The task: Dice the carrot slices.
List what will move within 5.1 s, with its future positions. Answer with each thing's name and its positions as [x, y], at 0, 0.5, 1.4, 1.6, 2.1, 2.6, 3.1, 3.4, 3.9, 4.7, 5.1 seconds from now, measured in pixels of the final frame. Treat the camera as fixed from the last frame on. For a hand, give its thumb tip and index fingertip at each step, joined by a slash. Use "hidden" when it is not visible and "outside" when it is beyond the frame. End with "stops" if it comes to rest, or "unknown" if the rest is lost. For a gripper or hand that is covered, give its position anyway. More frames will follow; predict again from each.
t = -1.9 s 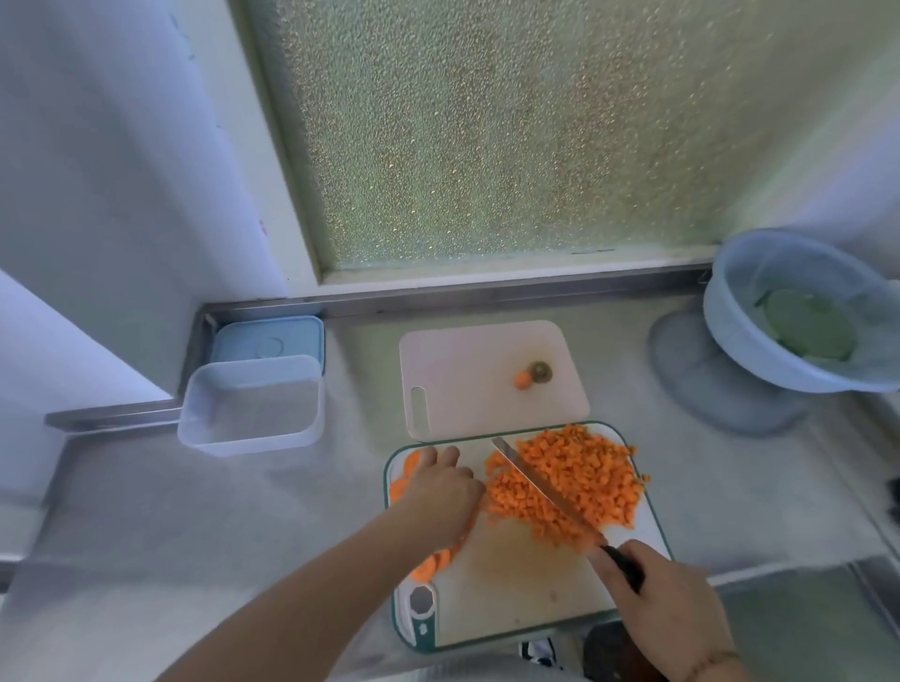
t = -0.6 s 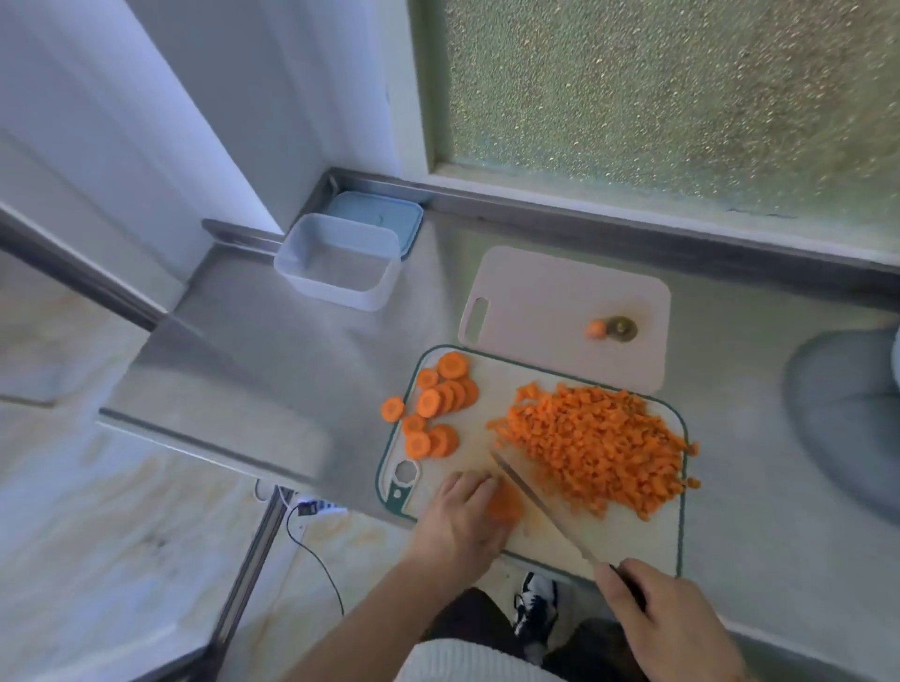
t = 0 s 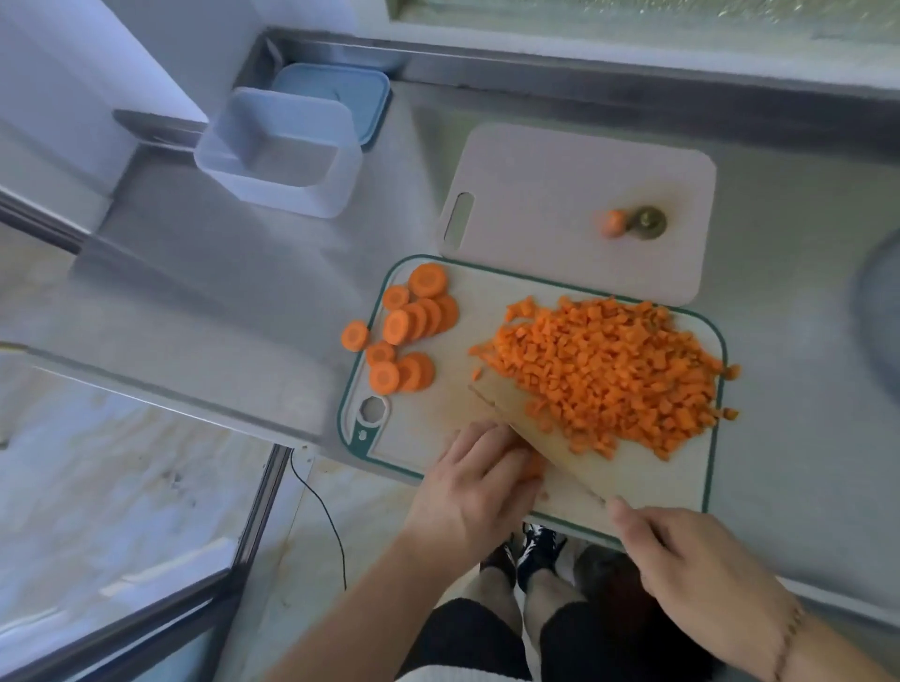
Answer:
cleaver with black handle: [554, 450] [555, 483] [544, 482] [515, 447] [519, 469] [531, 487] [500, 458] [582, 475] [600, 487] [553, 457] [534, 456]
stack of carrot slices: [530, 465] [524, 453] [522, 451] [517, 443] [514, 446] [516, 447] [518, 449] [520, 449] [530, 449] [515, 438] [516, 428]
left hand: [532, 467]/[528, 449] [518, 453]/[521, 462] [514, 467]/[521, 461] [518, 468]/[519, 461] [518, 473]/[518, 467] [507, 476]/[511, 477] [505, 470]/[510, 471] [516, 479]/[512, 450] [521, 472]/[533, 449] [513, 458]/[509, 432] [511, 446]/[513, 433]
right hand: [615, 489]/[654, 567] [632, 550]/[614, 593] [596, 537]/[664, 615] [557, 499]/[620, 572] [564, 520]/[630, 603] [574, 538]/[656, 617] [541, 514]/[610, 587] [642, 550]/[696, 617] [673, 586]/[694, 658] [597, 520]/[645, 596] [575, 512]/[601, 591]

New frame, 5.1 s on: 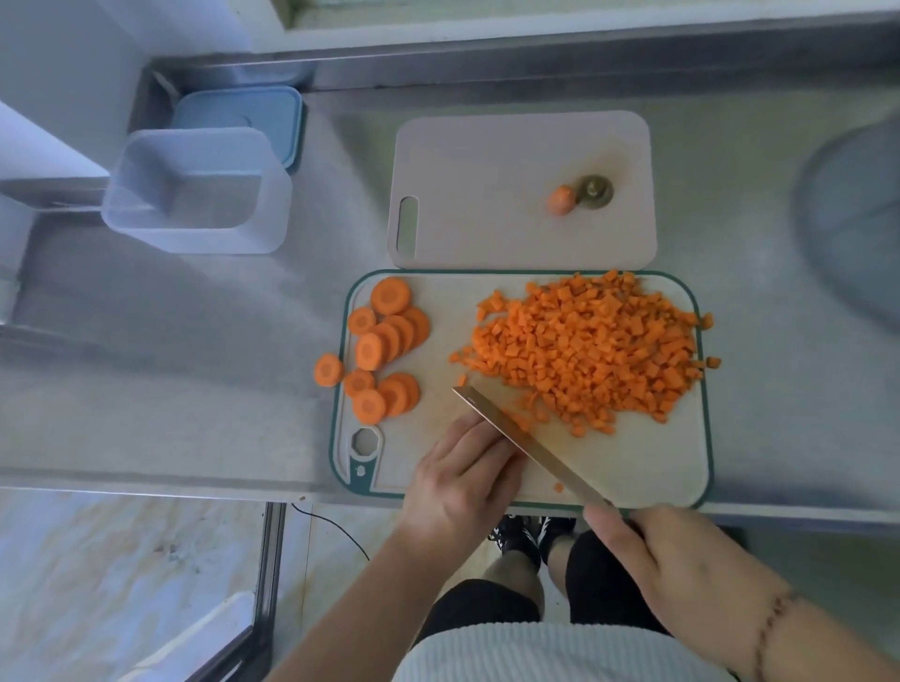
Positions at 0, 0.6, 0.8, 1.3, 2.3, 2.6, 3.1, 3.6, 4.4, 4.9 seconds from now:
cleaver with black handle: [540, 453] [525, 454] [481, 417] [515, 452] [502, 441] [508, 462] [525, 454] [531, 407] [584, 326] [568, 394]
left hand: [513, 446]/[513, 431] [510, 445]/[506, 437] [512, 449]/[509, 436] [503, 448]/[503, 441] [486, 452]/[492, 453] [486, 452]/[494, 455] [460, 443]/[470, 456] [409, 353]/[391, 315] [529, 357]/[524, 350] [544, 389]/[517, 386]
right hand: [596, 503]/[636, 570] [585, 505]/[654, 575] [540, 468]/[591, 535] [567, 502]/[636, 565] [557, 493]/[622, 551] [567, 512]/[643, 595] [580, 503]/[656, 561] [579, 432]/[649, 493] [629, 352]/[636, 461] [568, 448]/[609, 447]

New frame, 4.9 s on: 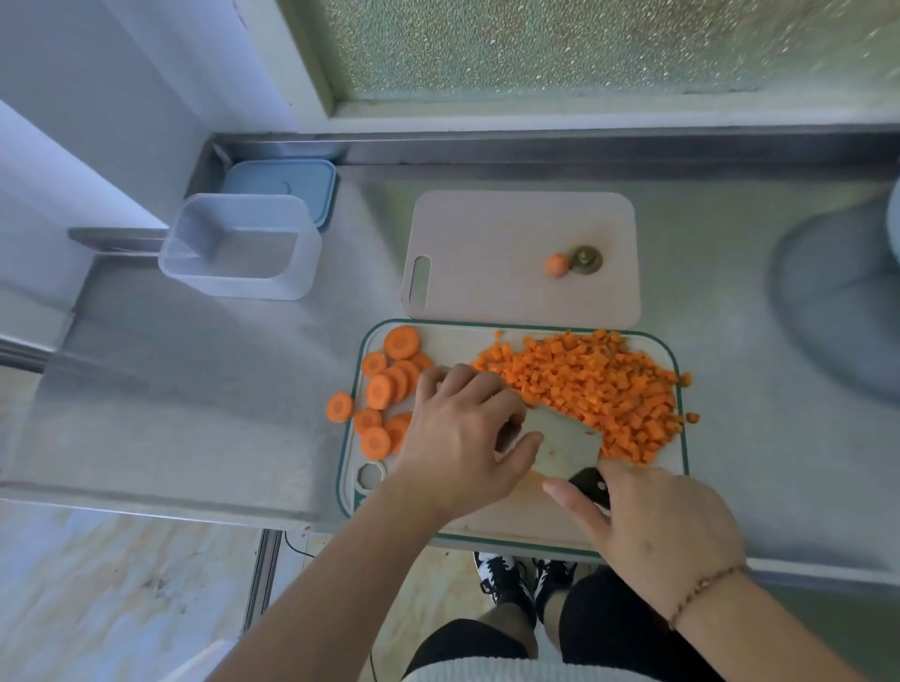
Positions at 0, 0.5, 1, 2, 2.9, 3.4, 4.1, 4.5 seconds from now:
cleaver with black handle: [554, 439] [535, 429] [552, 420] [528, 500] [508, 488] [517, 516] [494, 505] [572, 507]
stack of carrot slices: [402, 342] [405, 340] [408, 338] [490, 466] [483, 475] [473, 458] [473, 463] [480, 482]
left hand: [534, 434]/[511, 430] [416, 319]/[426, 307] [413, 337]/[408, 317] [491, 482]/[494, 473] [481, 486]/[483, 480] [469, 492]/[476, 497] [467, 489]/[471, 490] [470, 477]/[483, 456]
right hand: [551, 487]/[592, 491] [586, 510]/[612, 500] [602, 492]/[637, 509] [583, 547]/[590, 574] [559, 527]/[617, 587] [576, 556]/[622, 627] [546, 545]/[600, 609] [640, 556]/[687, 646]

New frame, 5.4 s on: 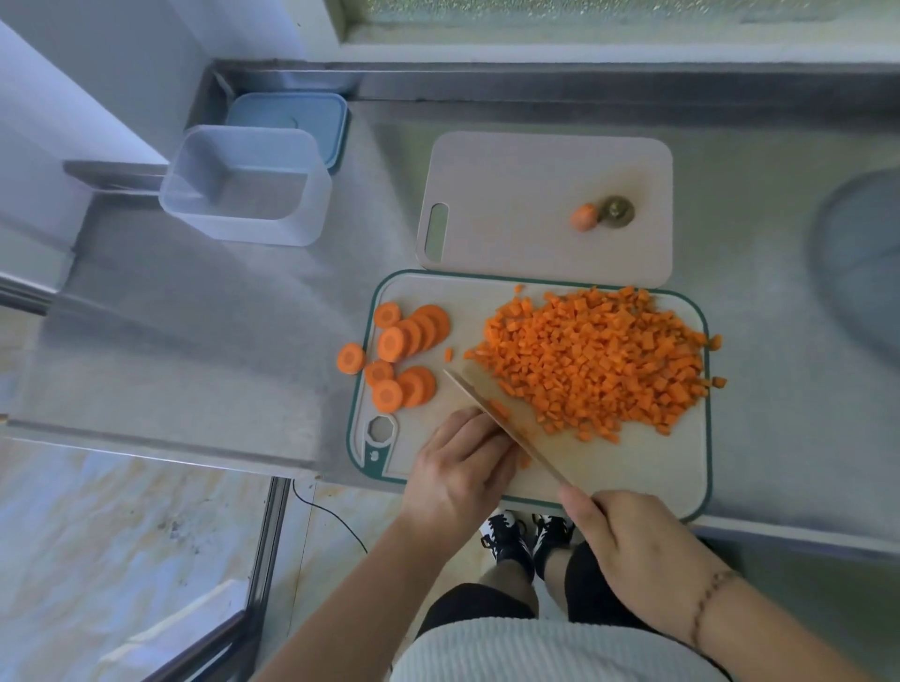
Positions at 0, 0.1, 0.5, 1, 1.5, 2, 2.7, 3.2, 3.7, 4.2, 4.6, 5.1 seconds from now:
cleaver with black handle: [516, 436] [515, 422] [514, 441] [522, 465] [535, 455] [512, 467] [516, 482] [542, 410] [562, 406] [564, 405] [567, 432] [560, 465]
stack of carrot slices: [409, 335] [409, 335] [409, 335] [409, 335] [409, 335] [409, 335] [409, 335] [433, 324] [446, 326] [472, 384] [495, 433] [517, 453]
left hand: [511, 434]/[509, 426] [509, 437]/[507, 432] [504, 442]/[503, 442] [482, 440]/[488, 445] [460, 429]/[460, 429] [472, 438]/[465, 444] [397, 379]/[392, 361] [445, 335]/[445, 294] [465, 342]/[460, 312] [474, 318]/[440, 341] [475, 419]/[488, 404] [515, 458]/[511, 447]
right hand: [573, 484]/[604, 547] [574, 475]/[615, 536] [567, 490]/[617, 552] [585, 520]/[645, 577] [596, 521]/[657, 576] [580, 524]/[621, 590] [589, 523]/[633, 590] [588, 446]/[642, 521] [612, 451]/[644, 527] [615, 453]/[643, 527] [621, 478]/[648, 556] [609, 499]/[604, 547]

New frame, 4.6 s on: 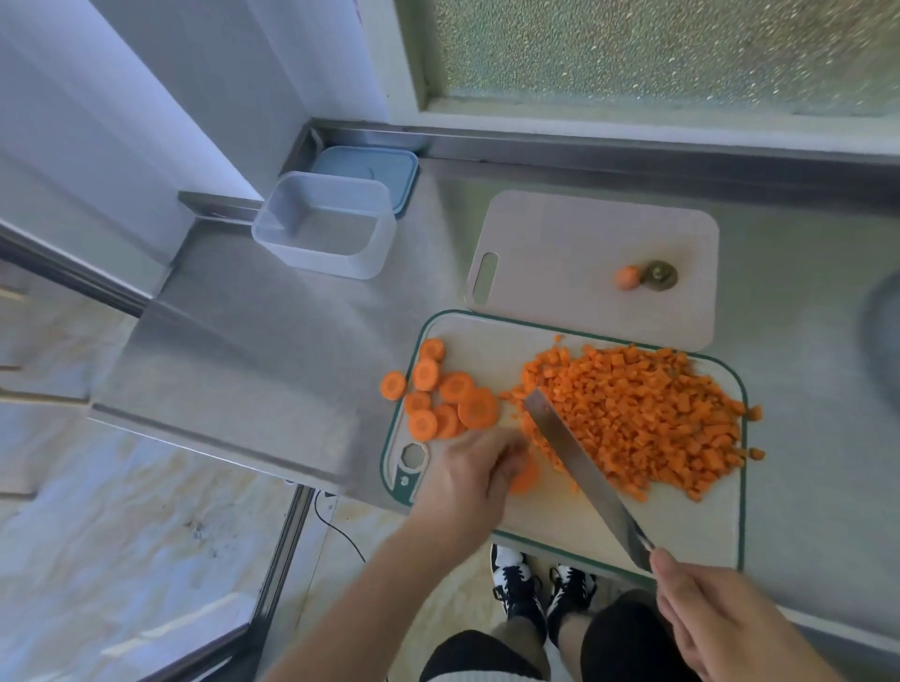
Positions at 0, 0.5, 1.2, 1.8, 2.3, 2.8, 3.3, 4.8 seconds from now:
cleaver with black handle: [593, 482] [585, 515] [583, 517] [574, 516] [553, 507] [540, 504] [559, 539] [632, 539]
stack of carrot slices: [522, 475] [541, 498] [543, 498] [544, 497] [539, 492] [536, 491] [536, 491] [536, 478]
left hand: [504, 458]/[518, 446] [540, 502]/[537, 491] [536, 503]/[538, 493] [533, 503]/[532, 497] [526, 508]/[534, 501] [523, 510]/[525, 513] [519, 511]/[520, 516] [531, 485]/[526, 473]
right hand: [645, 534]/[668, 622] [631, 556]/[623, 606] [647, 563]/[709, 635] [632, 568]/[700, 638] [607, 575]/[671, 650] [592, 568]/[659, 637] [625, 601]/[673, 672] [726, 639]/outside

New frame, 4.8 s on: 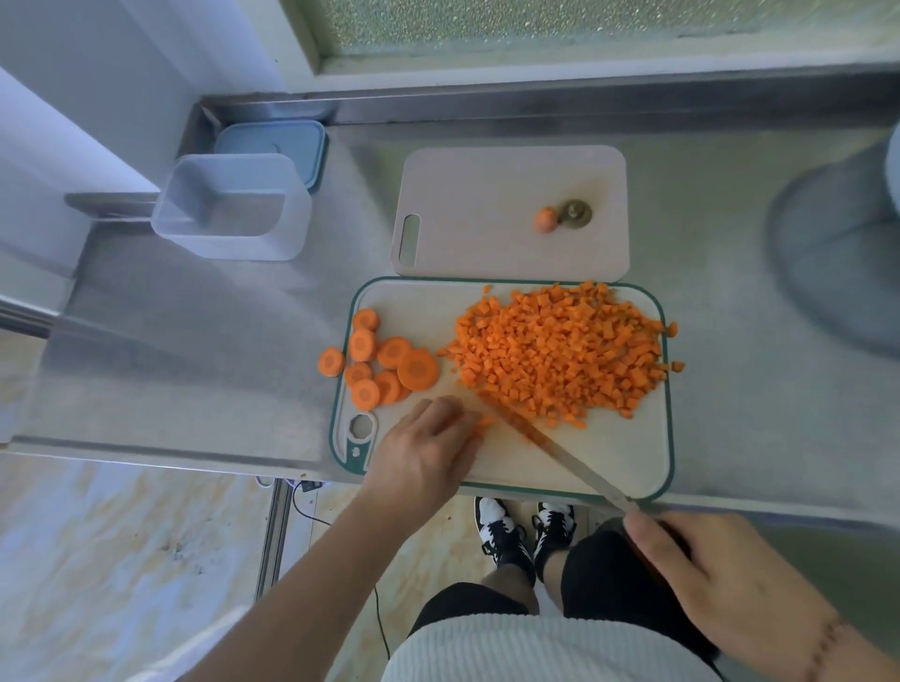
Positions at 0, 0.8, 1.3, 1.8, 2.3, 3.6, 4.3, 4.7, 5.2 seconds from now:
cleaver with black handle: [564, 458] [533, 492] [571, 474] [534, 435] [533, 454] [517, 444] [508, 447] [479, 444] [503, 460]
stack of carrot slices: [481, 425] [465, 427] [455, 428] [496, 441] [494, 443] [483, 439] [487, 438] [481, 433] [492, 433]
left hand: [475, 431]/[472, 422] [461, 433]/[469, 427] [452, 432]/[451, 410] [498, 452]/[488, 429] [497, 449]/[488, 428] [472, 455]/[487, 442] [472, 452]/[482, 447] [473, 450]/[484, 442] [450, 448]/[476, 447]
right hand: [643, 524]/[669, 573] [586, 524]/[658, 535] [631, 503]/[678, 544] [589, 481]/[625, 539] [575, 493]/[615, 547] [573, 485]/[631, 544] [560, 493]/[621, 545] [531, 488]/[582, 544] [561, 498]/[622, 547]

